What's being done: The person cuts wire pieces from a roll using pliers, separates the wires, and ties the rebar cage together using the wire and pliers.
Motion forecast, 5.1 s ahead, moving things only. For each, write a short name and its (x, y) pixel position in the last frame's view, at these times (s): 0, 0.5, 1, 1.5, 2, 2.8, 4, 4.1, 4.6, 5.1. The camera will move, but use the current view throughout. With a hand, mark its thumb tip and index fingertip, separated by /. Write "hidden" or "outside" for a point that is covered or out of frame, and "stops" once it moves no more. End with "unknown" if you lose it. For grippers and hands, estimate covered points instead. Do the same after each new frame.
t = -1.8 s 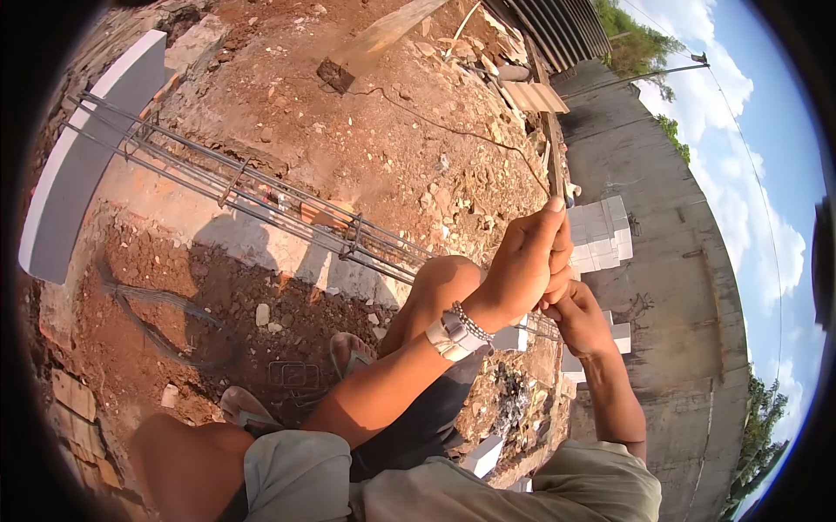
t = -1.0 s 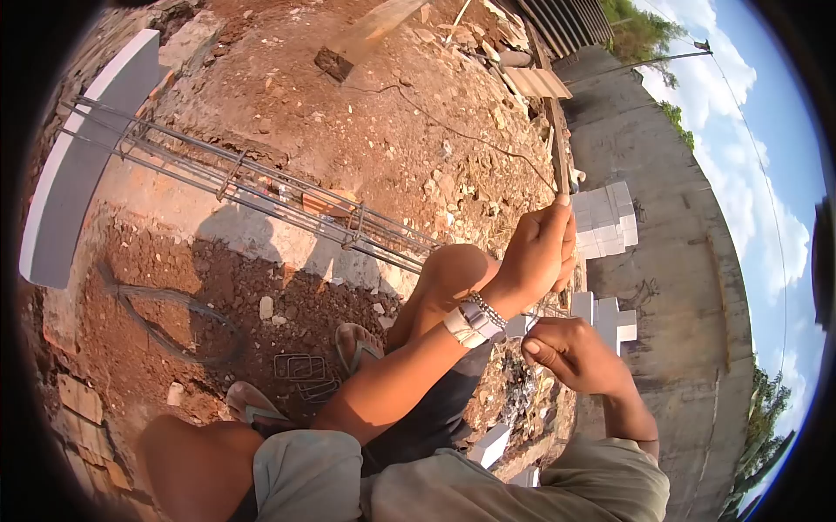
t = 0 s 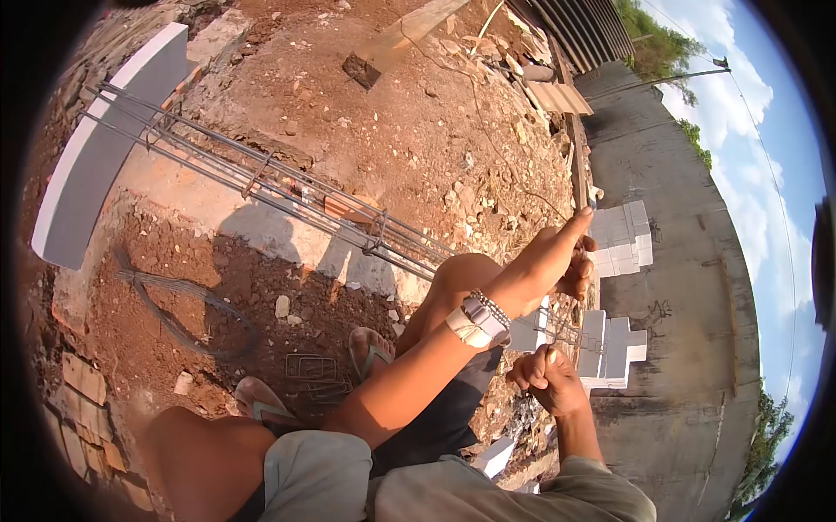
thin tie wire strand: (522, 191) (457, 136) (697, 231) (662, 276) (428, 231) (422, 247) (428, 259) (427, 255) (423, 247) (414, 238)
left hand: (584, 209)/(589, 250) (453, 153)/(469, 170) (613, 321)/(599, 354) (637, 336)/(612, 304) (362, 171)/(346, 161) (397, 203)/(363, 210) (423, 209)/(419, 207) (423, 211)/(418, 210) (415, 207)/(408, 204) (388, 219)/(377, 205)
right hand: (554, 357)/(542, 378) (526, 411)/(515, 422) (650, 333)/(619, 307) (693, 162)/(685, 155) (480, 249)/(484, 252) (462, 273)/(458, 286) (443, 277)/(436, 287) (442, 278)/(436, 288) (436, 261)/(433, 274) (423, 255)/(425, 257)

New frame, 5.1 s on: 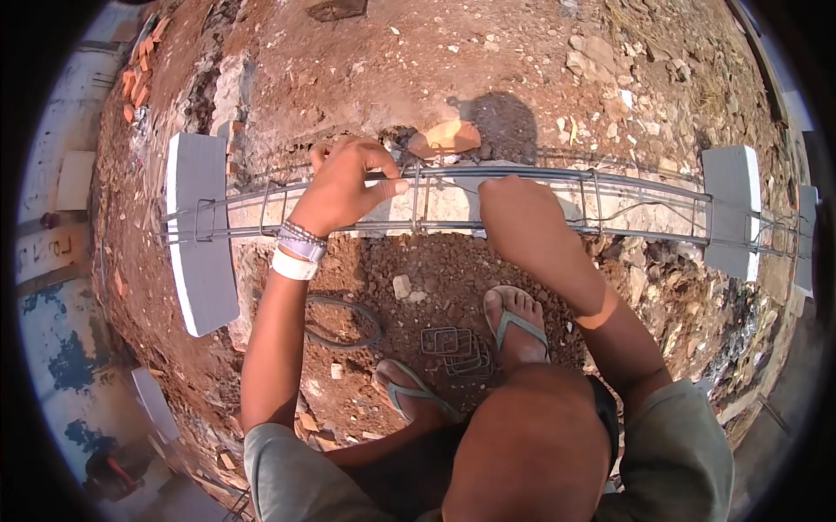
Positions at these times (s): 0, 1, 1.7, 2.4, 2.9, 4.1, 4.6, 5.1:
thin tie wire strand: (468, 191) (461, 184) (460, 180) (572, 199) (459, 175) (420, 130) (422, 123) (410, 150)
left hand: (405, 190)/(384, 177) (406, 182)/(386, 165) (402, 179)/(380, 176) (416, 155)/(410, 154) (422, 152)/(418, 151) (413, 142)/(412, 140) (417, 146)/(422, 140) (412, 142)/(420, 136)
right hand: (494, 213)/(501, 213) (477, 209)/(483, 201) (486, 213)/(484, 193) (488, 205)/(483, 198) (474, 191)/(479, 197) (427, 123)/(427, 123) (412, 122)/(417, 123) (367, 92)/(367, 72)

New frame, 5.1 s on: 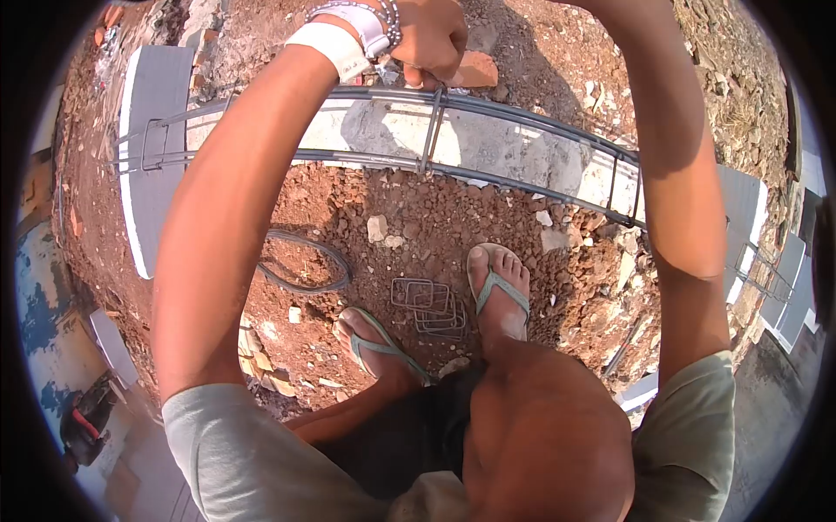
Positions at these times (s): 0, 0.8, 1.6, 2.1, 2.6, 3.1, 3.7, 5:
thin tie wire strand: (447, 72) (452, 74) (467, 62) (446, 62) (445, 30) outside hidden outside
long-handled steel pliers: (624, 347) hidden (625, 341) (660, 326) (655, 285) (653, 292) hidden outside
left hand: (439, 63)/(449, 57) (415, 70)/(451, 62) (456, 61)/(438, 43) (437, 45)/(439, 23) (447, 1)/outside outside outside/(436, 3) outside
right hand: outside (505, 283)/(501, 270) (607, 367)/(627, 362) (660, 333)/(663, 325) (642, 305)/(654, 281) (642, 307)/(650, 289) (695, 240)/(712, 217) outside

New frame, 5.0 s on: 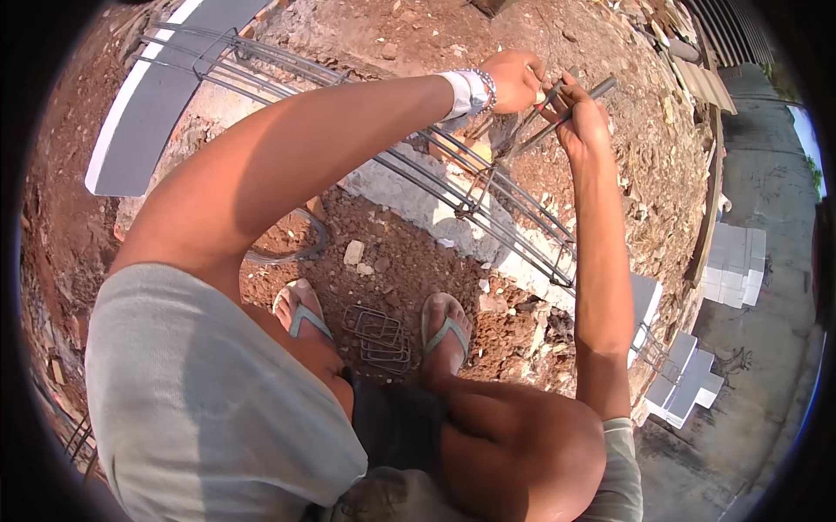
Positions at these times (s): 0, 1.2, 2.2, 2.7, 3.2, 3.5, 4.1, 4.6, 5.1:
thin tie wire strand: (529, 111) hidden hidden hidden (647, 55) (657, 74) (654, 58) (651, 46) (679, 96)
long-handled steel pliers: (549, 117) (574, 105) (585, 166) (591, 158) (599, 107) (598, 88) (594, 92) (585, 87) (611, 126)
left hand: (537, 97)/(537, 83) (552, 140)/(545, 134) (555, 181)/(538, 176) (557, 174)/(544, 169) (577, 127)/(558, 133) (567, 137)/(551, 123) (579, 131)/(560, 126) (560, 126)/(544, 132) (574, 145)/(560, 149)
right hand: (567, 88)/(561, 80) (615, 76)/(593, 75) (606, 148)/(606, 156) (620, 121)/(605, 133) (618, 77)/(600, 75) (590, 50)/(589, 70) (579, 44)/(580, 62) (597, 59)/(584, 59) (617, 107)/(618, 90)

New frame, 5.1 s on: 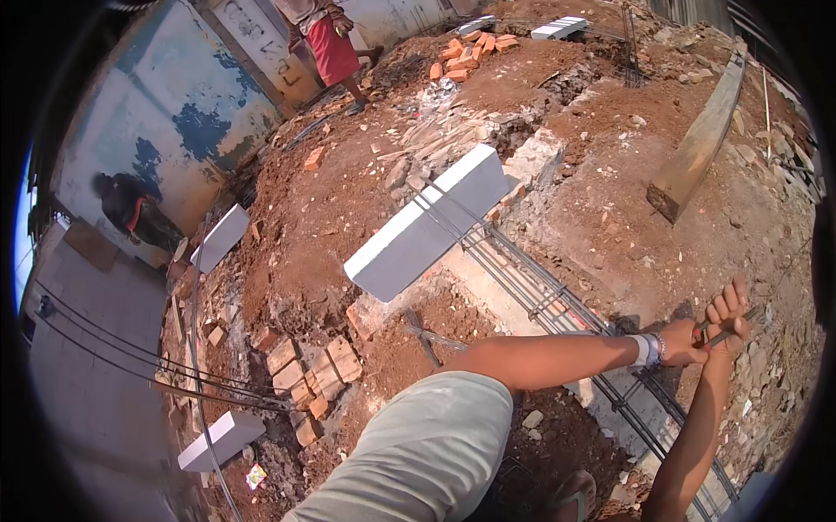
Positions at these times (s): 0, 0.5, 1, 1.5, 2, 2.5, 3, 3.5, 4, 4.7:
thin tie wire strand: (784, 274) (780, 257) hidden hidden hidden hidden (716, 341) (704, 400) (738, 439) hidden
long-handled steel pliers: (716, 333) (724, 291) (709, 302) (717, 311) (724, 331) (738, 413) (653, 491) (544, 439) stops
left hand: (703, 350)/(693, 355) (703, 344)/(698, 341) (701, 342)/(690, 338) (702, 346)/(694, 335) (704, 368)/(695, 350) (694, 433)/(694, 409) (713, 354)/(693, 357) (701, 415)/(686, 402) (731, 482)/(721, 465) (671, 288)/(664, 323)
right hand: (733, 310)/(738, 292) (712, 272)/(732, 279) (729, 272)/(720, 256) (735, 287)/(729, 270) (716, 310)/(720, 297) (655, 387)/(660, 370) (651, 463)/(652, 448) (649, 486)/(668, 468) unknown

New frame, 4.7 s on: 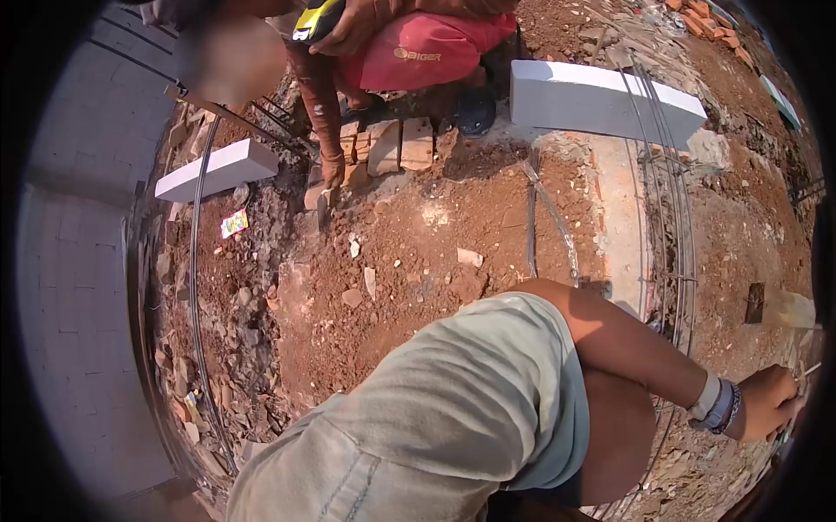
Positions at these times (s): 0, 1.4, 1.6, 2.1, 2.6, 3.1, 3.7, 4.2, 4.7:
thin tie wire strand: hidden (694, 436) (682, 455) (667, 471) (691, 414) (690, 375) (691, 322) (697, 307) (695, 288)

